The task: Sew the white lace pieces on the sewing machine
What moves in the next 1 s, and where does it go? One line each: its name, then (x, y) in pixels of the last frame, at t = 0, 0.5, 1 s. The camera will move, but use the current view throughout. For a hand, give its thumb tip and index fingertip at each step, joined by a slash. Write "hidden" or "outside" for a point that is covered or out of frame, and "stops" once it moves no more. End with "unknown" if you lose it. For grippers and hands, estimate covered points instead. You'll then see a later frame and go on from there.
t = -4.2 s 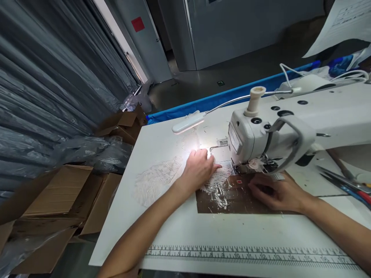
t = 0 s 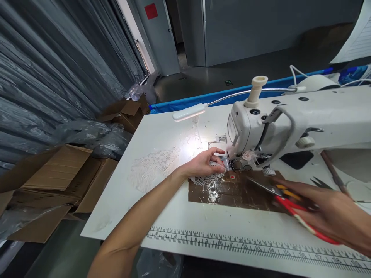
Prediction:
red-handled scissors: (290, 205) (256, 192) (257, 191)
right hand: (279, 198)/(267, 181) (244, 184)/(246, 175) (245, 181)/(241, 175)

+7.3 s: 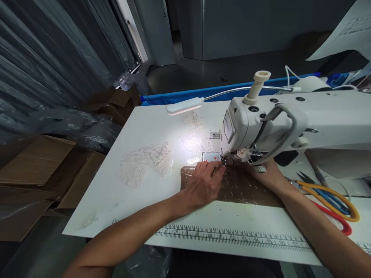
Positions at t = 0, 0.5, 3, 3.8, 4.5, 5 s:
white lace piece: (147, 162) (147, 162) (148, 161) (218, 210) (232, 185) (213, 192)
left hand: (221, 180)/(226, 170) (241, 244)/(232, 236) (137, 154)/(141, 152) (203, 195)/(197, 193) (218, 200)/(221, 179) (213, 185)/(207, 166)
right hand: (239, 163)/(239, 162) (243, 165)/(246, 168) unknown

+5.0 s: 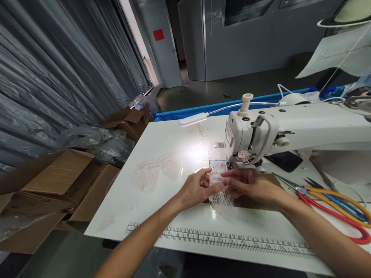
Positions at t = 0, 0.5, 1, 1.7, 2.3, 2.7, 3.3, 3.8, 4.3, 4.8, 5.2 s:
left hand: (220, 186)/(214, 171) (217, 183)/(209, 170) (218, 187)/(207, 171) (216, 188)/(209, 171) (215, 187)/(208, 171) (214, 187)/(208, 171) (216, 188)/(208, 171) (216, 188)/(207, 170) (216, 189)/(208, 170) (226, 189)/(229, 181) (229, 190)/(227, 177)
right hand: (224, 180)/(220, 179) (234, 188)/(224, 177) (239, 193)/(228, 186) (235, 188)/(225, 177) (237, 190)/(226, 177) (236, 190)/(225, 177) (243, 183)/(231, 174) (244, 199)/(228, 194) (243, 199)/(229, 195) (243, 197)/(229, 195) (242, 193)/(230, 193)

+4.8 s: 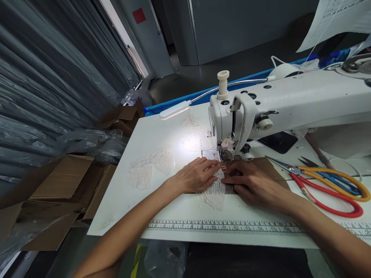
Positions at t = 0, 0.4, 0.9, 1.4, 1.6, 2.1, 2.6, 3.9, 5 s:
white lace piece: (213, 187) (215, 182) (217, 179) (216, 178) (216, 177) (216, 177) (214, 169) (213, 160) (211, 161)
left hand: (217, 179)/(221, 171) (221, 179)/(220, 166) (220, 173)/(221, 162) (220, 172)/(222, 162) (220, 172)/(221, 162) (220, 172)/(221, 162) (220, 170)/(221, 166) (223, 174)/(220, 163) (203, 151)/(204, 149)
right hand: (235, 185)/(221, 185) (233, 181)/(222, 181) (235, 177)/(222, 173) (235, 178)/(222, 173) (236, 179)/(222, 173) (237, 179)/(222, 174) (236, 180)/(222, 172) (234, 177)/(222, 166) unknown

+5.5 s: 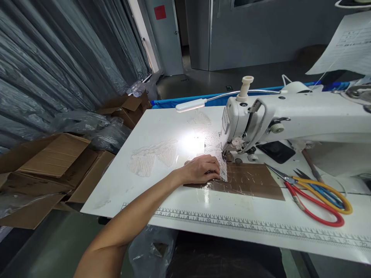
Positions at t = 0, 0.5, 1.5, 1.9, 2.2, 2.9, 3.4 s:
white lace piece: (214, 158) (214, 156) (215, 156) (215, 157) (214, 152) (211, 150) (211, 148)
left hand: (221, 179)/(219, 179) (219, 175)/(219, 177) (222, 177)/(222, 178) (221, 178)/(220, 180) (219, 186)/(220, 182) (220, 181)/(222, 173) (221, 178)/(222, 167)

